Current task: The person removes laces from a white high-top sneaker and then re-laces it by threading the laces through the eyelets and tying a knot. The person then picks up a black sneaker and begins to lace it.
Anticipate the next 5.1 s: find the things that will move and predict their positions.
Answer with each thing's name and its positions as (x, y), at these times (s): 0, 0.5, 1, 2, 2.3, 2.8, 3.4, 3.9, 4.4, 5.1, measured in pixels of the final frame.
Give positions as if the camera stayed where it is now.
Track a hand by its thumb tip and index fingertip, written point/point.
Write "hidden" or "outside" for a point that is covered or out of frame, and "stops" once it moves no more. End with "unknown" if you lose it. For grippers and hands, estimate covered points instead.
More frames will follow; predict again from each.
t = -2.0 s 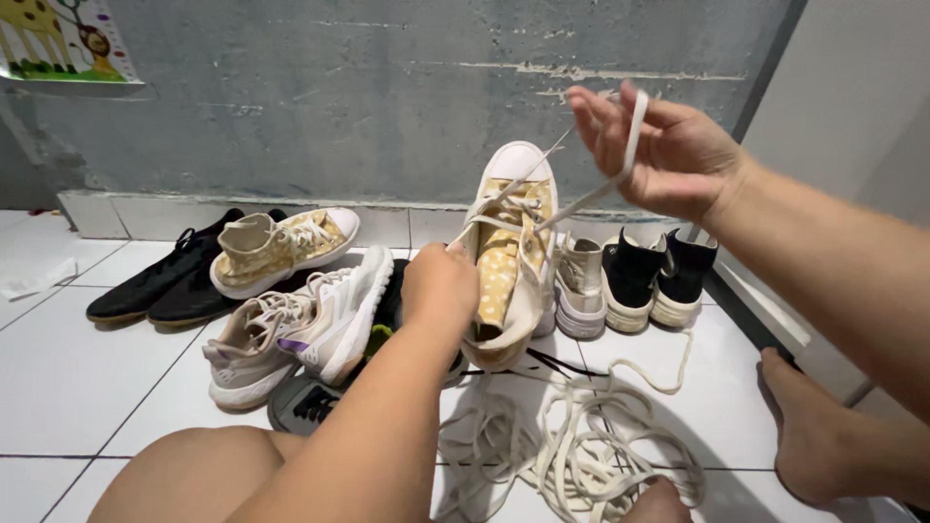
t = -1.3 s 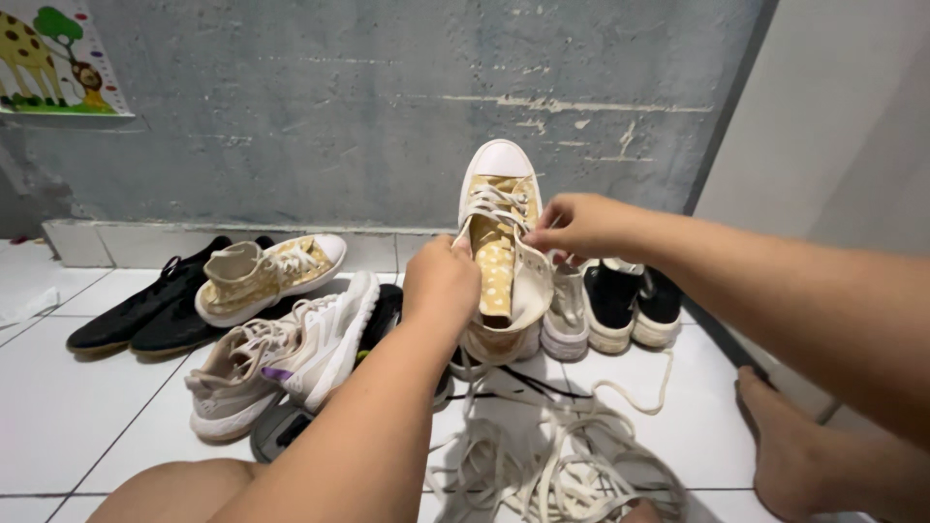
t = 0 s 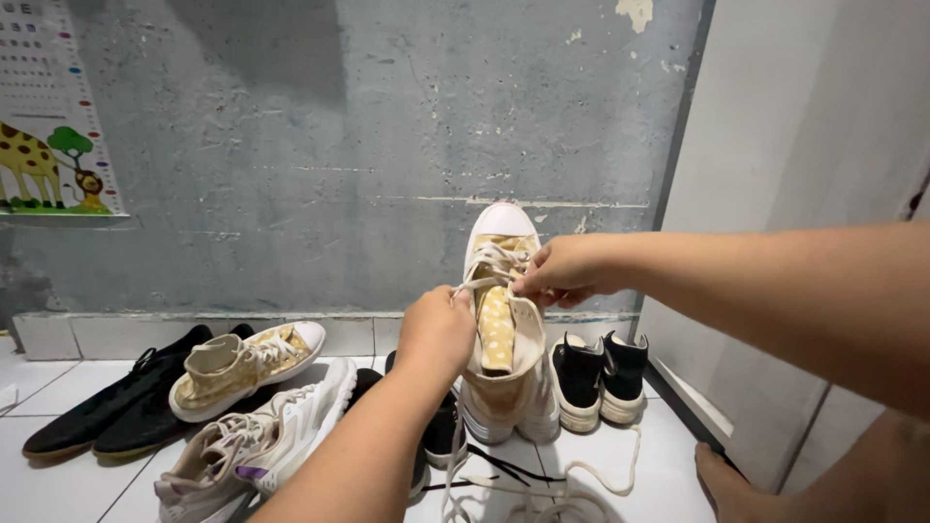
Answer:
yellow polka-dot high-top sneaker: (501, 312) (502, 307) (495, 291) (525, 327) (539, 343) (497, 325) (479, 306) (535, 308) (519, 254) (501, 267)
white shoelace: (497, 269) (502, 265) (487, 252) (514, 273) (518, 284) (500, 269) (472, 260) (536, 265) (522, 224) (517, 233)
left hand: (463, 289)/(461, 306) (461, 286)/(460, 301) (458, 277)/(460, 295) (489, 311)/(488, 325) (504, 318)/(500, 334) (455, 310)/(455, 324) (446, 292)/(447, 305) (497, 295)/(496, 311) (503, 266)/(482, 232) (499, 219)/(504, 216)
right hand: (511, 288)/(528, 294) (527, 288)/(541, 293) (506, 277)/(505, 286) (535, 274)/(540, 260) (533, 283)/(539, 272) (547, 247)/(551, 268) (558, 296)/(559, 295) (537, 310)/(548, 299) (555, 272)/(534, 245) (530, 283)/(509, 265)

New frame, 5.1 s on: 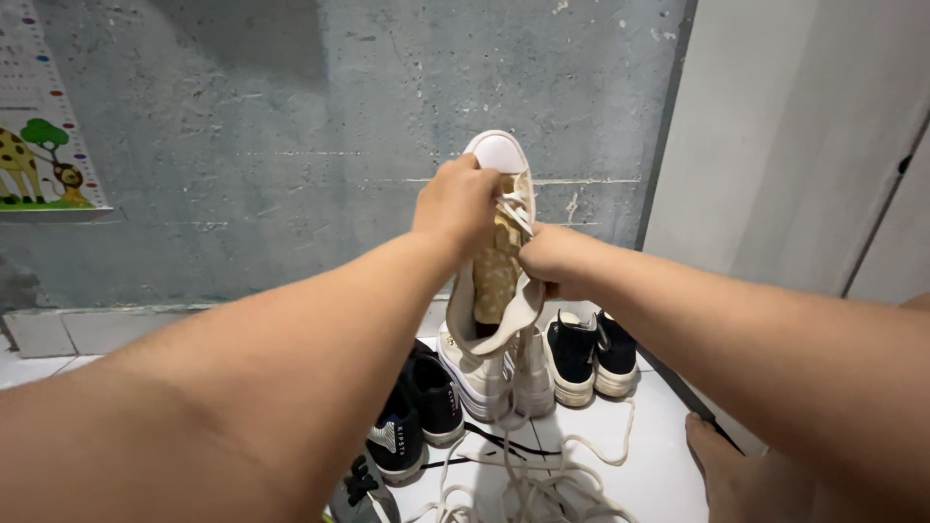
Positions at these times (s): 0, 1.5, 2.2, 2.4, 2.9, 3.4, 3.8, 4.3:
yellow polka-dot high-top sneaker: (497, 247) (522, 311) (497, 292) (501, 293) (486, 292) (520, 309) (547, 339) (524, 328)
white shoelace: (511, 211) (513, 285) (520, 245) (503, 254) (486, 246) (498, 257) (449, 194) (517, 282)
left hand: (492, 195)/(497, 192) (347, 103)/(355, 126) (514, 270)/(499, 261) (496, 258)/(494, 267) (472, 258)/(464, 243) (515, 177)/(499, 219) (240, 9)/(298, 26) (318, 147)/(314, 161)
right hand: (528, 263)/(506, 245) (542, 311)/(528, 304) (517, 283)/(502, 277) (524, 292)/(509, 279) (515, 294)/(490, 271) (538, 314)/(520, 297) (573, 345)/(567, 347) (550, 329)/(537, 325)

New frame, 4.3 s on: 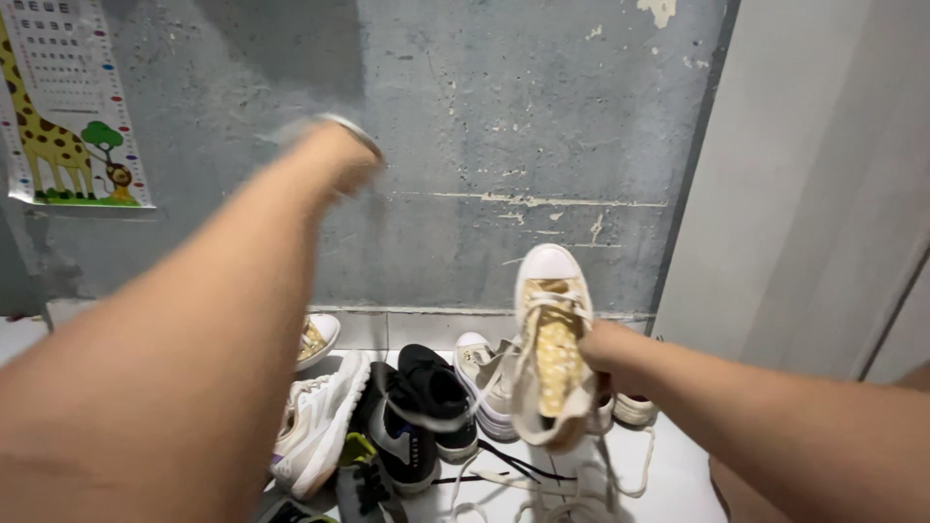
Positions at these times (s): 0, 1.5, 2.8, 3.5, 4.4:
yellow polka-dot high-top sneaker: (554, 349) (562, 362) (566, 377) (538, 365) (538, 364)
white shoelace: (549, 302) (540, 238) hidden (557, 315) (514, 309)
left hand: (365, 165)/(360, 178) (459, 30)/(449, 70) unknown
right hand: (580, 351)/(567, 346) (590, 365)/(585, 367) (599, 380)/(589, 381) (574, 370)/(553, 364) (566, 366)/(555, 363)

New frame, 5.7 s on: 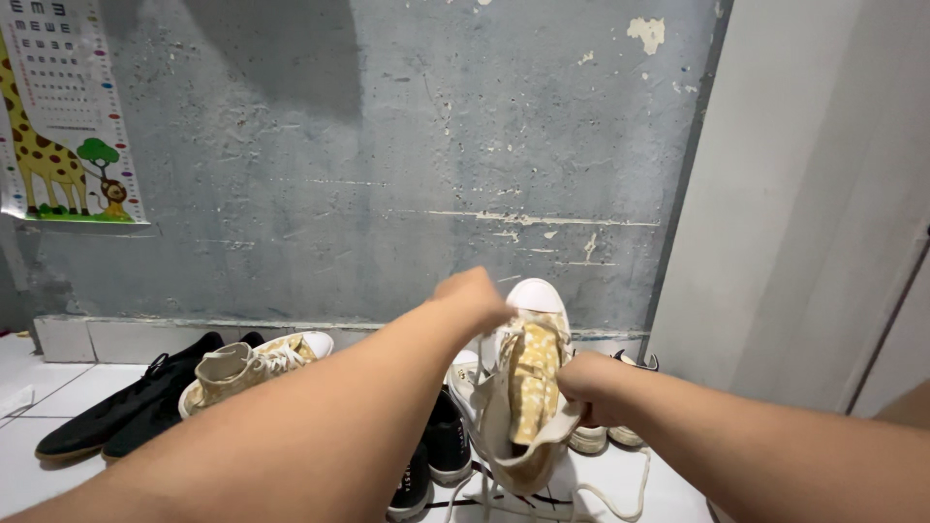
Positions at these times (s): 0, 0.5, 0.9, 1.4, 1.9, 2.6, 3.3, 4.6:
yellow polka-dot high-top sneaker: (529, 385) (510, 366) (503, 358) (518, 365) (518, 361) (510, 370) (520, 358) (508, 363)
white shoelace: (507, 331) (498, 327) (489, 320) (502, 324) (511, 310) (497, 348) (505, 332) (524, 299)
left hand: (514, 315)/(485, 302) (490, 384)/(487, 395) (469, 364)/(466, 370) (487, 370)/(482, 376) (485, 370)/(483, 375) (478, 375)/(472, 379) (489, 366)/(481, 369) (481, 362)/(462, 331)
right hand: (565, 389)/(552, 387) (546, 365)/(529, 359) (562, 314)/(562, 307) (526, 311)/(543, 321) (556, 287)/(556, 297) (558, 299)/(576, 310) (566, 313)/(586, 285) (594, 242)/(596, 247)

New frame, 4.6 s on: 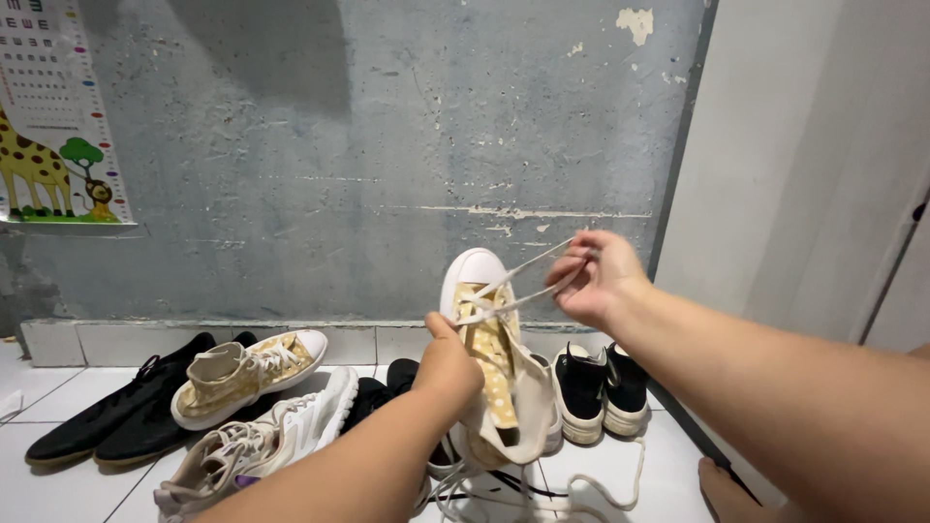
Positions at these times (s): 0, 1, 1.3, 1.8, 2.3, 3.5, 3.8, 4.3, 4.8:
yellow polka-dot high-top sneaker: (494, 360) (503, 357) (505, 354) (516, 358) (516, 362) (516, 359) (504, 368) (513, 366) (511, 361)
white shoelace: (509, 295) (475, 302) (511, 291) (502, 295) (504, 300) (511, 300) (536, 278) (489, 299) (513, 316)
left hand: (467, 361)/(446, 330) (478, 357)/(459, 307) (485, 356)/(464, 304) (488, 357)/(469, 304) (488, 362)/(468, 310) (491, 357)/(476, 305) (480, 365)/(467, 313) (487, 362)/(476, 312) (484, 361)/(474, 308)
right hand: (577, 235)/(579, 240) (493, 316)/(495, 296) (573, 259)/(572, 263) (530, 285)/(533, 285) (524, 292)/(531, 294) (521, 277)/(528, 287) (608, 196)/(599, 202) (508, 306)/(509, 286) (574, 273)/(590, 254)

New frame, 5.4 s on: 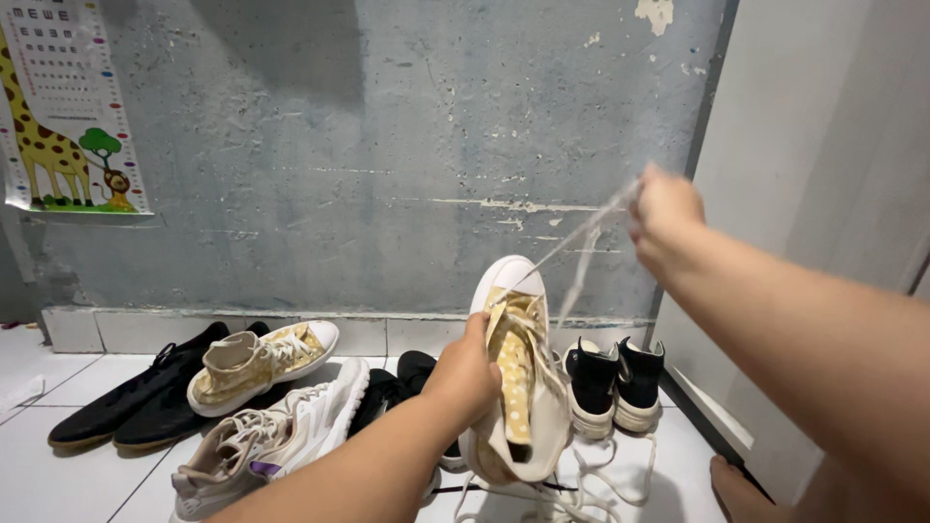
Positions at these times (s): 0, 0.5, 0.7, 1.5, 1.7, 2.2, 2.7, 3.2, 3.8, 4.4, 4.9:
yellow polka-dot high-top sneaker: (516, 370) (527, 356) (520, 363) (494, 345) (512, 329) (491, 286) (494, 260) (486, 290) (534, 341) (484, 329) (440, 333)
white shoelace: (559, 261) (527, 295) (540, 289) (537, 272) (497, 275) (582, 204) (537, 492) stops
black sneaker with white sole: (420, 378) (420, 378) (420, 378) (420, 378) (420, 378) (420, 378) (420, 378) (420, 378) (420, 378) (415, 365) (369, 379)
left hand: (490, 366)/(483, 315) (499, 356)/(492, 302) (496, 361)/(489, 308) (471, 343)/(461, 295) (486, 325)/(473, 275) (469, 289)/(457, 241) (469, 263)/(459, 213) (475, 285)/(456, 246) (474, 362)/(463, 363) (428, 453)/(439, 426) (393, 370)/(384, 369)
right hand: (636, 168)/(636, 180) (545, 246)/(545, 250) (599, 244)/(621, 220) (621, 186)/(637, 190) (515, 274)/(522, 229) (646, 182)/(629, 184) (536, 306)/(533, 304) (495, 308)/(499, 296) (574, 352)/(558, 344) (520, 340)/(508, 332) (462, 337)/(451, 339)

